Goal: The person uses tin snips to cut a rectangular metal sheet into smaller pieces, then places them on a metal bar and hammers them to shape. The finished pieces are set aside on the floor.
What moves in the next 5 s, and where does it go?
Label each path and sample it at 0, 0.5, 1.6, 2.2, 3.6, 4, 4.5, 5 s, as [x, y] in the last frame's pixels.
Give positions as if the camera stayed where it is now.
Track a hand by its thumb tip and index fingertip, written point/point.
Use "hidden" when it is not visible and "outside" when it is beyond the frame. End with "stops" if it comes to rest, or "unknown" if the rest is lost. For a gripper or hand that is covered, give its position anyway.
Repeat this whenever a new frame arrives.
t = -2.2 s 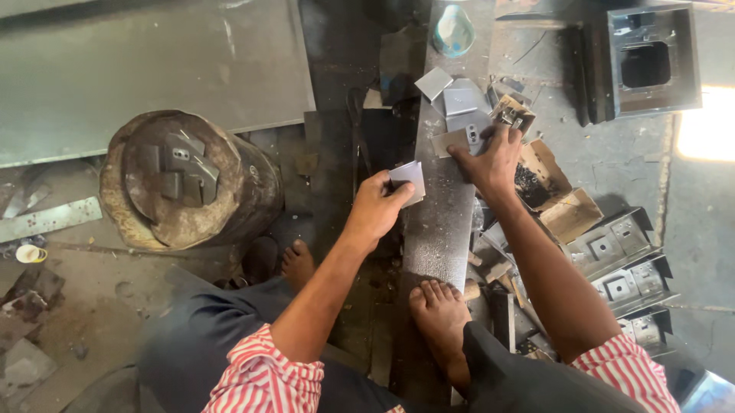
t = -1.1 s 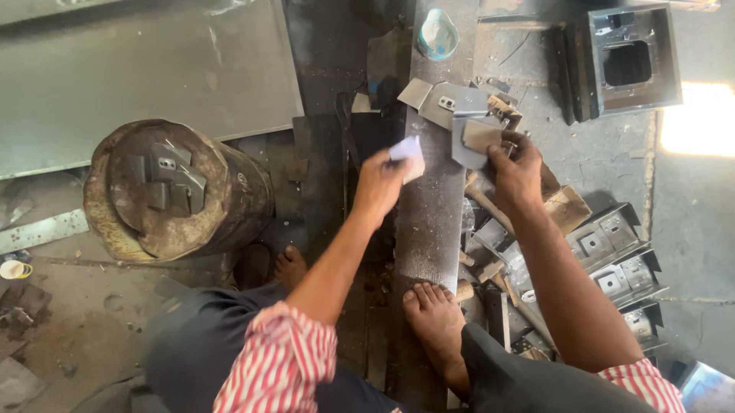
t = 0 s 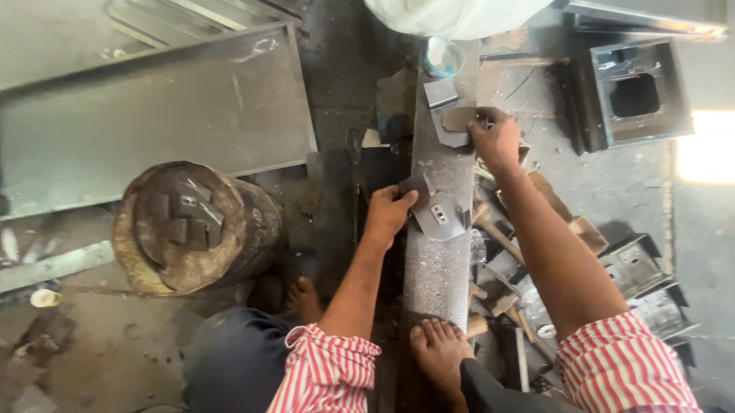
small square sheet-metal piece: [413, 190] [418, 168] [429, 164] [414, 227] [451, 176] [415, 207] [426, 234] [434, 252]
bent metal bracket with two-hole fitting: [438, 213] [438, 198] [452, 152] stops
flat steel bar with two holes: hidden hidden hidden hidden outside [459, 282] [453, 259] [453, 259]
wooden mallet: [475, 327] [475, 327] [475, 327] [475, 327] [475, 327] [475, 327] [475, 327] [492, 326]
left hand: [416, 191]/[415, 190] [419, 172]/[416, 173] [439, 168]/[433, 148] [415, 237]/[405, 214] [450, 189]/[439, 161] [415, 207]/[409, 191] [423, 237]/[423, 220] [438, 260]/[423, 238]
right hand: [471, 122]/[480, 110] [521, 181]/[530, 169] [526, 308]/[531, 296] [681, 207]/[699, 201] outside [450, 289]/[484, 259] [513, 264]/[533, 269] [468, 303]/[477, 308]

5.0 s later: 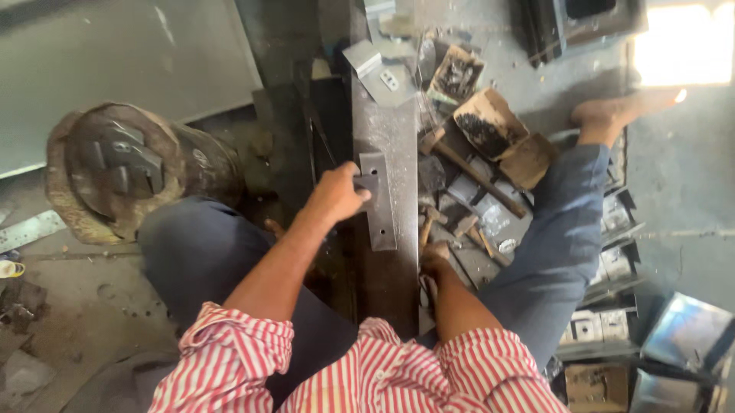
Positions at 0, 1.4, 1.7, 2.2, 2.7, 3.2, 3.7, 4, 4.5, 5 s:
small square sheet-metal piece: [365, 186] [377, 170] [381, 173] [388, 175] [386, 180] [384, 185] [383, 181] stops
wooden mallet: [435, 255] [426, 167] [494, 187] [541, 251] [476, 157] [443, 153] [443, 144] stops
left hand: [368, 193]/[354, 173] [380, 180]/[367, 167] [381, 176]/[370, 165] [384, 171]/[379, 166] [379, 197]/[380, 183] [386, 201]/[384, 165] stops
right hand: [416, 237]/[426, 241] [421, 239]/[431, 229] [437, 251]/[439, 245] [462, 263]/[465, 262] [421, 210]/[435, 212] [404, 204]/[419, 195] [403, 200]/[418, 191] [402, 198]/[419, 191] [403, 198]/[420, 189] [414, 204]/[425, 199]

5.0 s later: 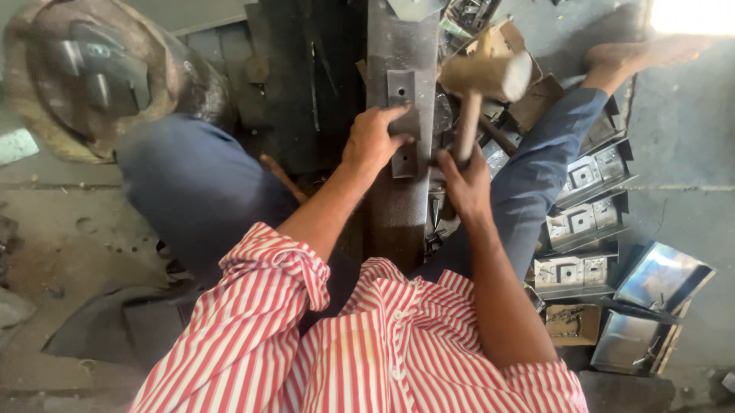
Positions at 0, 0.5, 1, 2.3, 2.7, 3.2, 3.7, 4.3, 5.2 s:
small square sheet-metal piece: [403, 122] [396, 125] [399, 125] [395, 130] [396, 123] [397, 113] [394, 115] [394, 124] [392, 94]
wooden mallet: [478, 92] [467, 129] [497, 120] [461, 147] [506, 127] [512, 113] [500, 114] [538, 149] [481, 149]
left hand: [410, 143]/[405, 106] [407, 143]/[403, 105] [404, 135]/[400, 110] [404, 143]/[402, 104] [402, 139]/[398, 105] [404, 130]/[399, 104] [399, 133]/[395, 101] [400, 142]/[400, 102] [391, 90]/[395, 74]
right hand: [439, 153]/[448, 149] [452, 178]/[459, 178] [457, 172]/[456, 182] [447, 189]/[448, 203] [459, 178]/[454, 193] [463, 165]/[461, 183] [457, 169]/[456, 184] [470, 192]/[471, 195] [454, 205]/[455, 214]

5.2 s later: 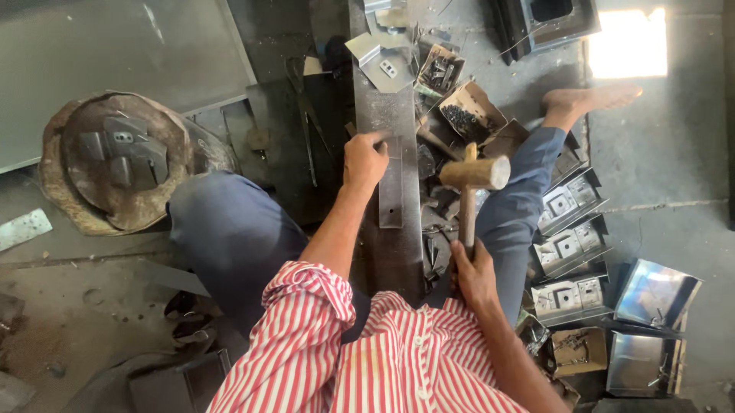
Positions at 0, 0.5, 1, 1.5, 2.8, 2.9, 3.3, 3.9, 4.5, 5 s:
wooden mallet: [472, 188] [475, 176] [455, 167] [473, 150] [441, 152] [474, 143] [444, 145] [446, 153] [443, 160] [433, 150]
left hand: [386, 143]/[388, 130] [393, 149]/[387, 135] [393, 151]/[383, 137] [393, 149]/[384, 137] [392, 146]/[384, 138] [391, 147]/[384, 140] [390, 145]/[382, 134] [386, 143]/[378, 132] [386, 148]/[378, 141] [387, 148]/[378, 140]
right hand: [454, 240]/[456, 249] [449, 232]/[451, 238] [440, 218]/[443, 220] [442, 202]/[444, 207] [439, 192]/[438, 207] [446, 187]/[444, 207] [443, 184]/[442, 207] [444, 191]/[444, 213] [435, 201]/[438, 222] [438, 188]/[436, 206]

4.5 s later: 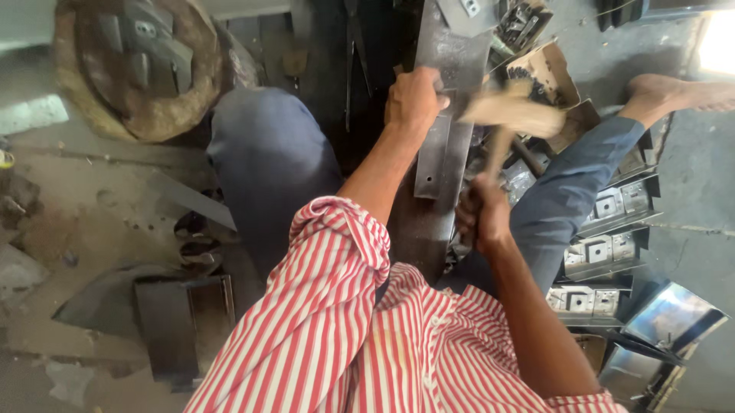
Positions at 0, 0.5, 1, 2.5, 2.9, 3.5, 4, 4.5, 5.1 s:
small square sheet-metal piece: [443, 100] [440, 100] hidden [431, 122] [437, 124] [440, 127] [437, 128] [430, 137] [429, 135]
flat steel bar with two holes: [434, 145] [434, 145] [436, 148] [439, 91] stops
wooden mallet: [508, 127] [499, 114] [487, 163] [523, 152] [518, 156] [506, 156] [521, 142] stops
left hand: [443, 101]/[435, 89] [444, 101]/[436, 89] [444, 96]/[440, 83] [432, 127]/[419, 110] [437, 127]/[422, 111] [442, 130]/[424, 113] [439, 131]/[420, 114] [438, 134]/[419, 116] [434, 133]/[416, 111]
right hand: [485, 173]/[481, 195] [492, 159]/[485, 178] [478, 207]/[480, 231] [493, 195]/[491, 206] [486, 199]/[487, 209] [476, 204]/[478, 212] [480, 200]/[484, 197] [487, 194]/[487, 200] [491, 189]/[484, 204]

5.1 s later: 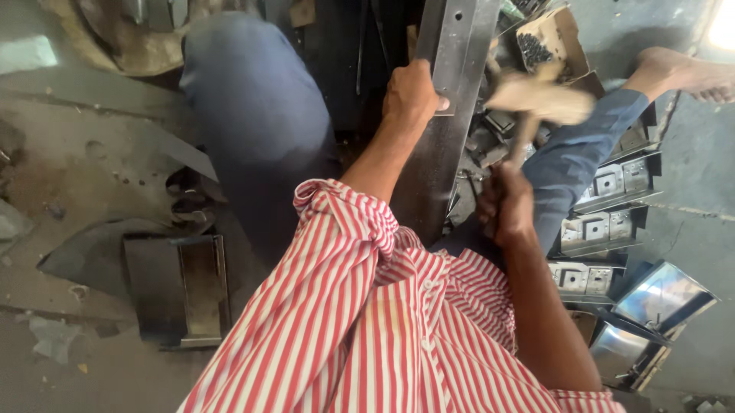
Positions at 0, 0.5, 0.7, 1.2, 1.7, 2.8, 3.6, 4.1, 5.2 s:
small square sheet-metal piece: [440, 103] [439, 106] [445, 101] [444, 103] [446, 84] [445, 72] [448, 80] stops
wooden mallet: [536, 114] [503, 123] [522, 117] [529, 117] [556, 136] [525, 105] [543, 97] [513, 108] [555, 101]
left hand: [446, 102]/[428, 76] [447, 102]/[430, 74] [446, 101]/[430, 74] [442, 103]/[426, 78] [439, 91]/[439, 79] [443, 78]/[420, 26] [448, 87]/[421, 32] [449, 87]/[416, 25] [449, 84]/[435, 51]
right hand: [503, 164]/[494, 180] [500, 165]/[493, 184] [496, 167]/[490, 188] [493, 170]/[491, 190] [516, 181]/[511, 195] [499, 170]/[492, 183] [496, 160]/[491, 176] [486, 169]/[484, 179] [499, 171]/[500, 175]

